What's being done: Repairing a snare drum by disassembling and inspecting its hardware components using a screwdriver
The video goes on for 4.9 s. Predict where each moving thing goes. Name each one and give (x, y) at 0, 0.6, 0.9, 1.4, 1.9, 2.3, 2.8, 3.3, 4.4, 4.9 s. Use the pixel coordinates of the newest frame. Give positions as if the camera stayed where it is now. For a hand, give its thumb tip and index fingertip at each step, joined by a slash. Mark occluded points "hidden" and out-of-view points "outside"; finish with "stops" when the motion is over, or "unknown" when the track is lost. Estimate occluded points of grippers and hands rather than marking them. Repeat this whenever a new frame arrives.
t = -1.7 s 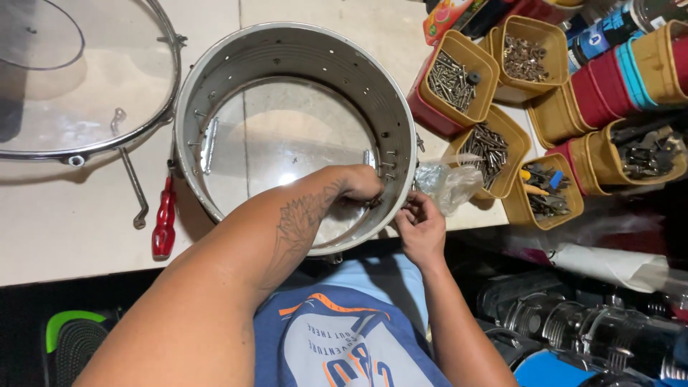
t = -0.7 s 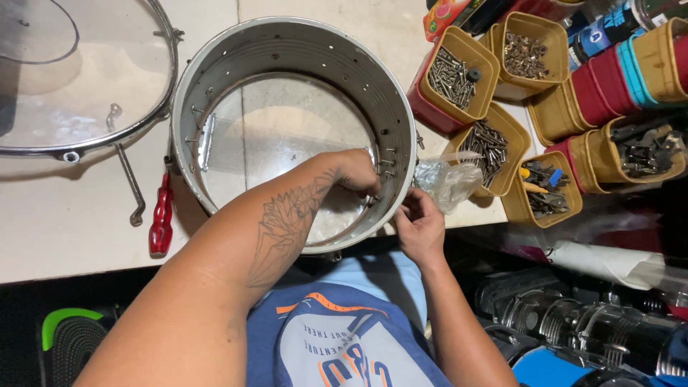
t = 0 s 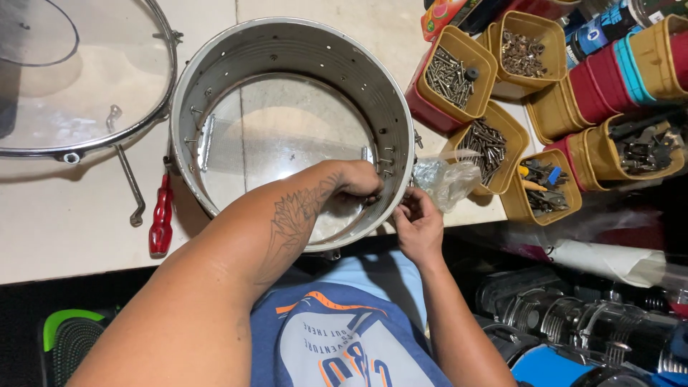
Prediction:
rectangular metal drum lug: (406, 201) (408, 196) (411, 196) (408, 195) (419, 208) (420, 211) (421, 212) (424, 210) (449, 207) (439, 201)
left hand: (376, 194)/(372, 198) (378, 196)/(369, 194) (377, 190)/(372, 191) (380, 189)/(373, 194) (373, 191)/(367, 195) (373, 187)/(365, 191) (373, 185)/(368, 190) (379, 182)/(366, 184) (389, 157)/(376, 160) (410, 161)/(410, 152)
right hand: (392, 206)/(403, 190) (398, 201)/(406, 186) (397, 198)/(403, 184) (400, 206)/(411, 187) (423, 215)/(431, 198) (425, 218)/(433, 200) (427, 219)/(435, 201) (428, 217)/(436, 199) (454, 221)/(453, 198) (441, 215)/(455, 199)

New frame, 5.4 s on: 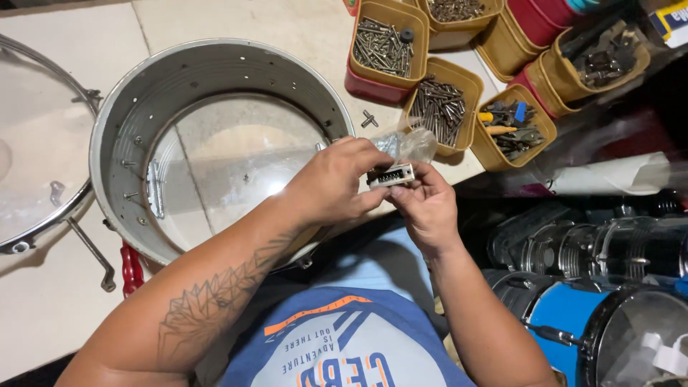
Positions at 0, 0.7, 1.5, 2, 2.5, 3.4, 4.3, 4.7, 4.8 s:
metal snare drum shell: (222, 156) (222, 156) (222, 156) (222, 156) (222, 156) (242, 170) (215, 75) (216, 81) (216, 81)
rectangular metal drum lug: (390, 176) (392, 187) (394, 192) (397, 178) (394, 185) (416, 208) (402, 203) (398, 197) (400, 192)
red-handled screwdriver: (130, 263) (130, 263) (130, 263) (130, 263) (130, 263) (130, 263) (130, 263) (116, 242) (128, 240)
small metal coil spring: (391, 175) hidden hidden hidden hidden hidden hidden hidden (400, 192)
left hand: (382, 195)/(393, 162) (386, 199)/(375, 180) (387, 206)/(379, 185) (395, 204)/(387, 178) (399, 216)/(381, 188) (304, 266)/(289, 250) (271, 142)/(249, 113) (166, 254)/(141, 236) (162, 271)/(130, 246)
right hand: (393, 190)/(404, 164) (410, 183)/(404, 174) (418, 184)/(418, 175) (416, 173)/(413, 160) (405, 174)/(404, 158) (428, 201)/(422, 188) (412, 196)/(406, 182) (415, 189)/(411, 175) (416, 188)/(407, 167)

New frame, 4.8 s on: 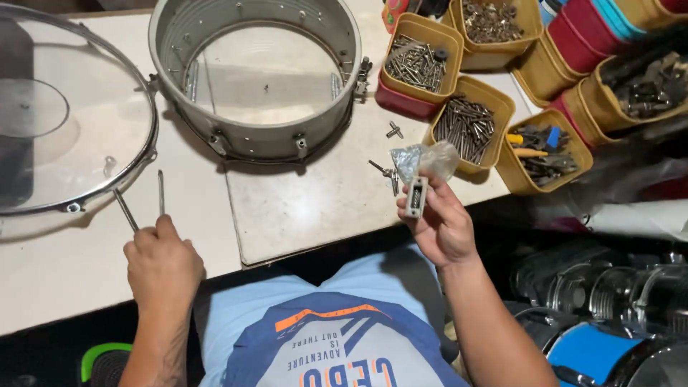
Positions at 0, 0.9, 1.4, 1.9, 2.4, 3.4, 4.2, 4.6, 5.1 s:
rectangular metal drum lug: (416, 198) (416, 206) (412, 216) (405, 223) (406, 221) (384, 219) (383, 219) (393, 221) (381, 213)
red-handled screwdriver: (162, 215) (334, 232) (338, 233) (350, 235) (347, 235) (376, 212) (258, 206) (224, 200) (259, 230)
small metal coil spring: (416, 198) (416, 208) (411, 219) (405, 225) (406, 223) hidden hidden (241, 220) (241, 220)
left hand: (188, 248)/(163, 221) (313, 259)/(331, 221) (322, 255)/(344, 225) (325, 252)/(339, 240) (314, 258)/(333, 243) (377, 224)/(373, 218) (256, 224)/(256, 216) (232, 221)/(224, 204) (248, 247)/(258, 230)
right hand: (432, 195)/(426, 174) (432, 205)/(427, 183) (428, 214)/(424, 190) (415, 216)/(407, 195) (415, 214)/(407, 195) (391, 213)/(387, 194) (392, 212)/(385, 196) (404, 215)/(396, 198) (393, 210)/(385, 189)

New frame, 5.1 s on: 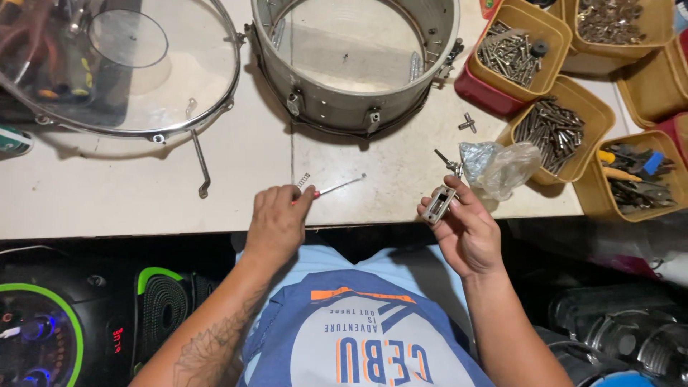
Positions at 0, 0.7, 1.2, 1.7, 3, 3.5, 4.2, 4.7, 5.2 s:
rectangular metal drum lug: (439, 204) (438, 229) (452, 252) (451, 257) (446, 250) (446, 256) (437, 251) (438, 257) (447, 268)
left hand: (300, 208)/(312, 194) (440, 245)/(428, 218) (447, 266)/(444, 246) (446, 269)/(443, 251) (435, 265)/(436, 244) (435, 259)/(440, 241) (438, 264)/(444, 238) (438, 272)/(450, 243) (432, 270)/(458, 248)
right hand: (453, 204)/(449, 181) (456, 233)/(455, 208) (461, 254)/(460, 234) (464, 251)/(449, 240) (472, 250)/(465, 241) (465, 266)/(461, 257) (475, 266)/(478, 254) (473, 268)/(479, 256) (471, 273)/(473, 260)

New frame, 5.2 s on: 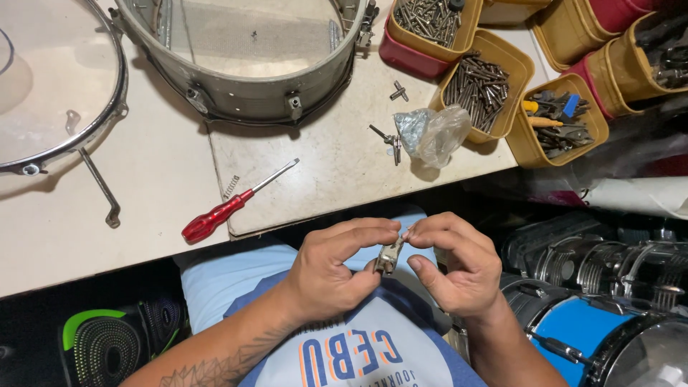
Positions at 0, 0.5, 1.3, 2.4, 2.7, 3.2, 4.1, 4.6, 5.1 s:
rectangular metal drum lug: (388, 256) (395, 254) (403, 258) (415, 264) (416, 270) (431, 276) (426, 276) (421, 276) (427, 274)
left hand: (375, 260)/(395, 234) (384, 258)/(394, 238) (412, 266)/(397, 252) (419, 287)/(399, 268) (427, 305)/(403, 271) (428, 296)/(415, 278) (413, 298)/(412, 280) (414, 299)/(409, 280) (407, 273)/(406, 265)
right hand: (411, 257)/(413, 242) (402, 278)/(411, 258) (418, 241)/(406, 233) (430, 242)/(416, 242) (428, 246)/(418, 251) (432, 259)/(420, 261) (427, 257)/(417, 261) (427, 256)/(417, 262) (424, 256)/(412, 269)

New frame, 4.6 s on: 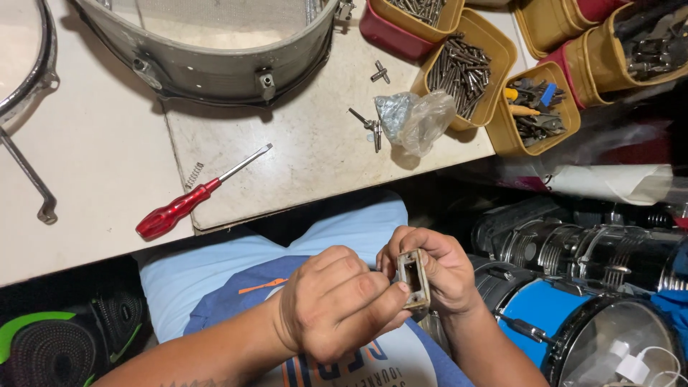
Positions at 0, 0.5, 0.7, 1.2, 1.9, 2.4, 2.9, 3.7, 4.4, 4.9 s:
rectangular metal drum lug: (413, 279) (418, 276) (419, 277) (420, 274) (345, 183) (331, 184) (318, 174) (323, 173) (308, 168) (333, 209)
left hand: (408, 309)/(403, 288) (400, 279)/(399, 271) (401, 273)/(406, 262) (409, 277)/(411, 257) (358, 214)/(361, 200) (338, 196)/(329, 198) (313, 183)/(309, 176) (314, 179)/(307, 177) (299, 185)/(293, 188) (315, 212)/(307, 201)
right hand: (417, 257)/(405, 261) (412, 254)/(398, 266) (406, 265)/(392, 262) (409, 273)/(389, 265) (348, 168)/(329, 161) (333, 163)/(311, 158) (334, 162)/(312, 158) (340, 163)/(317, 162) (330, 152)/(327, 142) (356, 219)/(364, 195)

